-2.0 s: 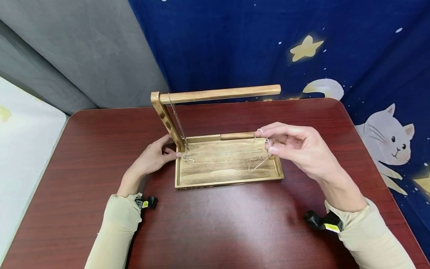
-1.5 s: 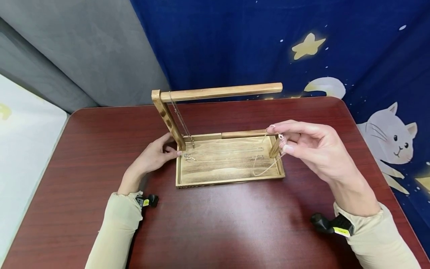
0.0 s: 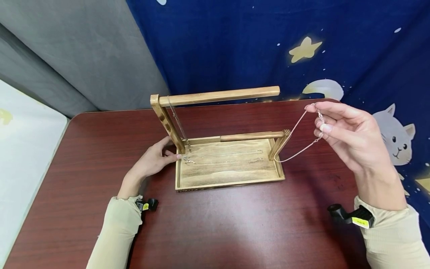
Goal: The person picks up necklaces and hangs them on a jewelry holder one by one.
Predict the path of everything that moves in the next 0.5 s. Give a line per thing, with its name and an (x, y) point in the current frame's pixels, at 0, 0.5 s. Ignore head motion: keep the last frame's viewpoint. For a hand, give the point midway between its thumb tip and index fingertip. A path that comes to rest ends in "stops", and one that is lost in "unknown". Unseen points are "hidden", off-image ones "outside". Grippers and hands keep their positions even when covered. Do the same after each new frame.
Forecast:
bright silver chain necklace: (302, 136) (310, 125)
right hand: (317, 117) (324, 103)

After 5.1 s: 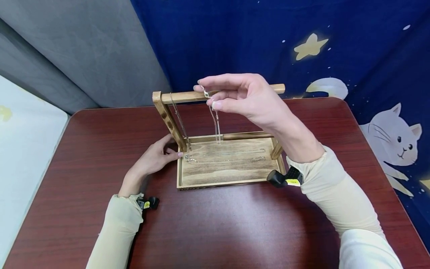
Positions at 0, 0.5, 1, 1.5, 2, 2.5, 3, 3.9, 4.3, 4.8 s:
bright silver chain necklace: (214, 114) (207, 119) (201, 119) (203, 122) (204, 118) stops
right hand: (203, 95) (199, 102) (200, 106) (201, 111) (205, 113) (212, 115) (226, 116) (243, 119) (248, 122) (254, 129)

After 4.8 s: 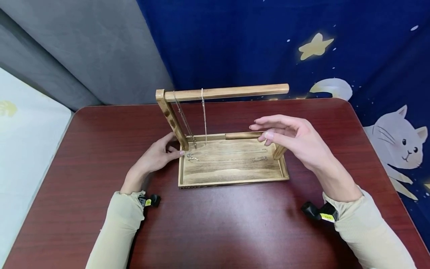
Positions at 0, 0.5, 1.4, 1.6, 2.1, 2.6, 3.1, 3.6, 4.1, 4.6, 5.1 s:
right hand: (257, 129) (258, 138) (255, 151) (253, 154) (248, 155) (243, 157) (241, 159) (239, 160) (238, 160) stops

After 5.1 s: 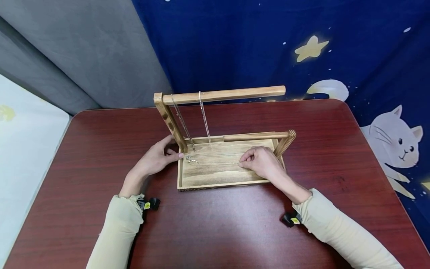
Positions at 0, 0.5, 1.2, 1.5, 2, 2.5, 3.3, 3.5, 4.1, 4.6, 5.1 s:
thin necklace with curved bar pendant: (226, 162) (227, 162) (228, 161) (228, 161) (230, 161) (236, 162) (249, 160) (256, 158) (268, 155) (284, 152) (298, 143)
right hand: (236, 164) (236, 165) (237, 162) (235, 164) (235, 162) (236, 162) (248, 152) (253, 150) (269, 145) (288, 140) (308, 130)

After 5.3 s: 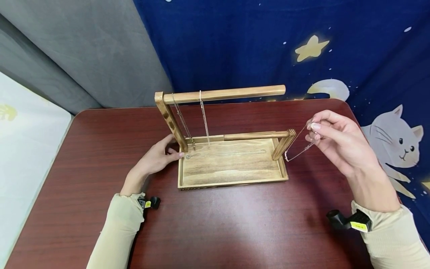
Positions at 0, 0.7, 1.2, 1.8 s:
thin necklace with curved bar pendant: (300, 140) (302, 127) (299, 116) (290, 108)
right hand: (311, 125) (312, 106) (307, 99) (298, 87)

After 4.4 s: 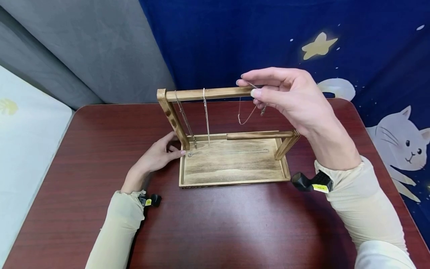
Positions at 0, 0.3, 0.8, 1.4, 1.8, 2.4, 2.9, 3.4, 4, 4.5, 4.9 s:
thin necklace with curved bar pendant: (249, 103) (241, 109) (233, 111) (230, 113) (227, 114) stops
right hand: (245, 86) (234, 90) (227, 99) (222, 110) (223, 113) (231, 116) (238, 116) (249, 117) (260, 122) (262, 131) (260, 143)

